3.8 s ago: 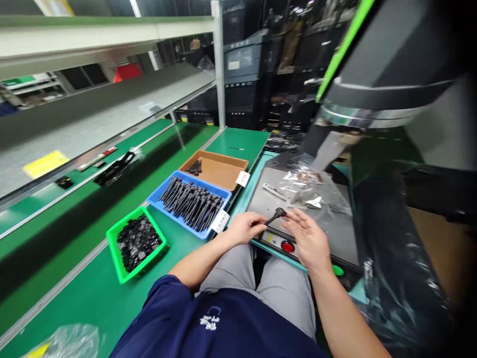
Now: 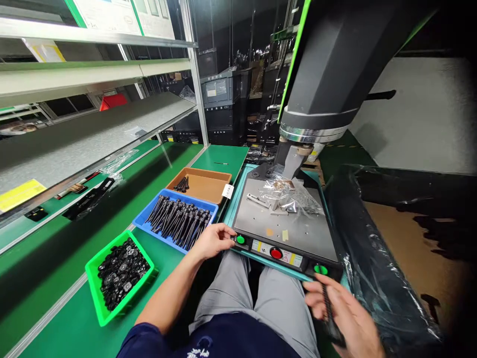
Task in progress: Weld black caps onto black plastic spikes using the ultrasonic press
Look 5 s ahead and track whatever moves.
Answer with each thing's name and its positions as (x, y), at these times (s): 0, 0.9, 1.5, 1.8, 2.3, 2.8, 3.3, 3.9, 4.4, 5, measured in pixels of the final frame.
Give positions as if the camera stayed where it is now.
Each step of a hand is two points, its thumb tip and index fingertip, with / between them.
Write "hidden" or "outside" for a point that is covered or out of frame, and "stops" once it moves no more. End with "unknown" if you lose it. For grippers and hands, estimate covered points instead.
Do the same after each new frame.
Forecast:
clear plastic film: (289, 197) (289, 197) (289, 197) (289, 197) (289, 197) (288, 193) (285, 185) (281, 182) (280, 182) (278, 179)
black plastic spike: (329, 312) (260, 257) (258, 259) (262, 257) (290, 266) (291, 209) (295, 190) (287, 185) stops
small black cap: (233, 237) (247, 248) (248, 249) (255, 244) (278, 242) hidden hidden hidden hidden hidden
left hand: (236, 245)/(235, 236) (247, 256)/(249, 241) (249, 257)/(248, 249) (257, 252)/(260, 242) (274, 238)/(274, 231) (276, 186)/(266, 181) (272, 179)/(268, 176) (269, 178)/(266, 174) (267, 180)/(264, 176) (265, 180)/(262, 175)
right hand: (330, 288)/(318, 278) (273, 272)/(264, 260) (269, 272)/(260, 262) (264, 270)/(262, 266) (285, 241)/(278, 240) (287, 203)/(287, 202) (294, 186)/(294, 183) (288, 181)/(288, 178) (286, 183)/(287, 179) (335, 177)/(318, 178)

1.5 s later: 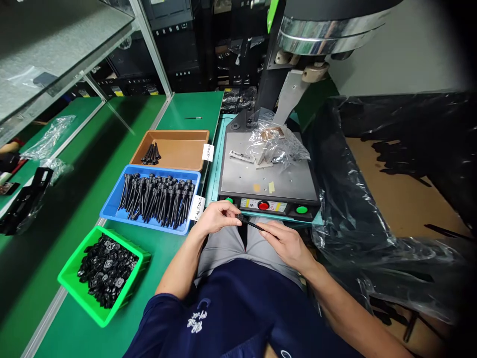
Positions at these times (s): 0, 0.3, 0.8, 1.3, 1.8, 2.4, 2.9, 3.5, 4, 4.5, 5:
clear plastic film: (276, 143) (276, 143) (276, 143) (273, 142) (270, 133) (265, 131) (264, 131) (263, 126) (267, 119) (272, 133) (277, 133)
black plastic spike: (253, 224) (255, 221) (282, 222) (279, 161) (283, 138) (274, 134) stops
small black cap: (240, 216) (247, 209) (269, 199) hidden hidden hidden hidden hidden hidden hidden hidden
left hand: (243, 224)/(240, 215) (251, 217)/(251, 205) (265, 197)/(263, 188) (263, 137)/(249, 133) (258, 128)/(252, 127) (254, 128)/(249, 124) (251, 131)/(247, 126) (249, 132)/(244, 126) (236, 119)/(230, 118) (266, 135)/(256, 142) (265, 139)/(258, 143)
right hand: (264, 232)/(254, 224) (258, 231)/(254, 226) (276, 198)/(268, 197) (275, 155)/(273, 153) (281, 134)/(281, 130) (275, 129)/(274, 125) (272, 131)/(272, 126) (324, 114)/(306, 118) (305, 113)/(310, 113) (309, 116)/(312, 116) (304, 121)/(305, 123)

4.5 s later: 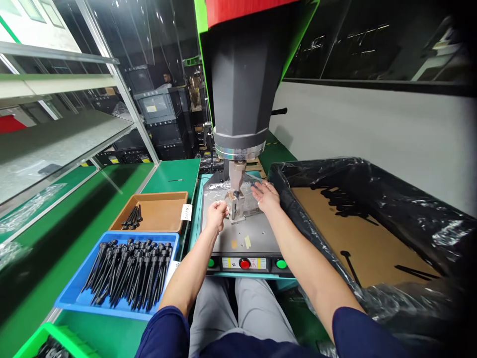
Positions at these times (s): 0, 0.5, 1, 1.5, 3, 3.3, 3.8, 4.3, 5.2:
clear plastic film: (237, 194) (241, 194) (245, 194) (245, 194) (249, 192) (249, 192) (249, 192) (248, 195) (235, 196)
left hand: (229, 200)/(224, 204) (229, 202)/(226, 205) (230, 201)/(226, 203) (228, 203)/(225, 205) (208, 260)/(199, 246) (208, 259)/(199, 246) (227, 218)/(222, 213) (239, 211)/(232, 207) (227, 203)/(216, 195)
right hand: (259, 183)/(262, 182) (258, 185)/(259, 187) (256, 189)/(257, 191) (260, 192)/(257, 197) (282, 264)/(293, 247) unknown

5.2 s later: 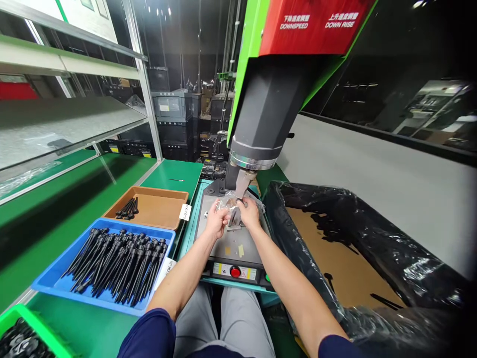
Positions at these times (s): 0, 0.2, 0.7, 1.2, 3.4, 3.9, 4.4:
clear plastic film: (237, 203) (239, 206) (244, 209) stops
black plastic spike: (240, 204) (238, 221) (248, 242) (238, 252) hidden hidden hidden
small black cap: hidden hidden hidden hidden outside (121, 291) (197, 266)
left hand: (230, 208)/(219, 199) (228, 211)/(217, 201) (218, 232)/(211, 225) (237, 265)/(237, 263) outside (124, 289)/(121, 284) (196, 271)/(194, 263)
right hand: (239, 201)/(238, 199) (241, 209)/(242, 209) (243, 244)/(243, 234) (241, 251)/(242, 237) unknown

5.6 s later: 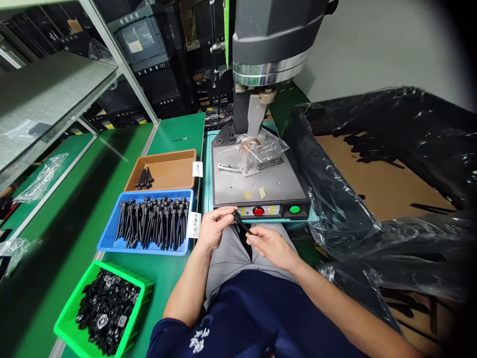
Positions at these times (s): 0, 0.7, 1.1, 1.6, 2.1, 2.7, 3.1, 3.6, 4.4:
black plastic spike: (244, 227) (269, 232) (291, 216) (271, 185) (259, 162) (254, 145) stops
small black cap: (236, 215) (255, 211) hidden hidden hidden hidden hidden hidden hidden
left hand: (234, 217)/(233, 211) (255, 216)/(254, 209) (258, 185)/(254, 183) (244, 162)/(244, 164) (251, 157)/(243, 155) (247, 152)/(239, 146) (245, 153)/(236, 148) (247, 157)/(235, 149) (251, 155)/(240, 148)
right hand: (249, 236)/(249, 242) (262, 223)/(255, 225) (280, 193)/(274, 193) (262, 166)/(263, 166) (256, 156)/(255, 149) (250, 144)/(250, 139) (252, 142)/(249, 143) (269, 141)/(268, 136) (282, 141)/(276, 144)

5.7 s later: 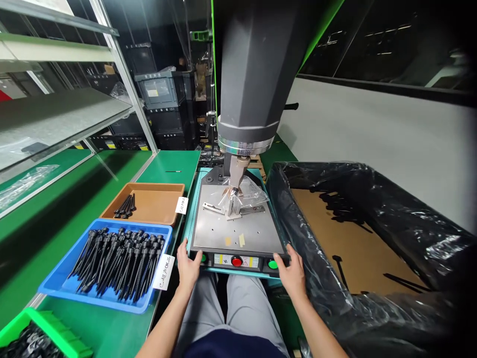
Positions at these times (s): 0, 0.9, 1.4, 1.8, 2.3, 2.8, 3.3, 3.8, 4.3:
black plastic spike: (235, 195) (235, 195) (235, 195) (235, 195) (235, 195) (238, 194) (241, 226) (252, 243) (231, 251)
left hand: (200, 249)/(188, 237) (196, 252)/(190, 241) (226, 220)/(220, 213) (229, 205)/(227, 206) (234, 207)/(229, 204) (234, 204)/(226, 193) (233, 213)/(225, 201) (242, 248)/(237, 236) (236, 260)/(235, 259)
right hand: (276, 254)/(286, 244) (276, 265)/(286, 250) (279, 263)/(290, 249) (290, 255)/(298, 248) (238, 217)/(239, 209) (234, 192)/(235, 188) (246, 211)/(249, 210) (244, 242)/(249, 233) (234, 256)/(239, 234)

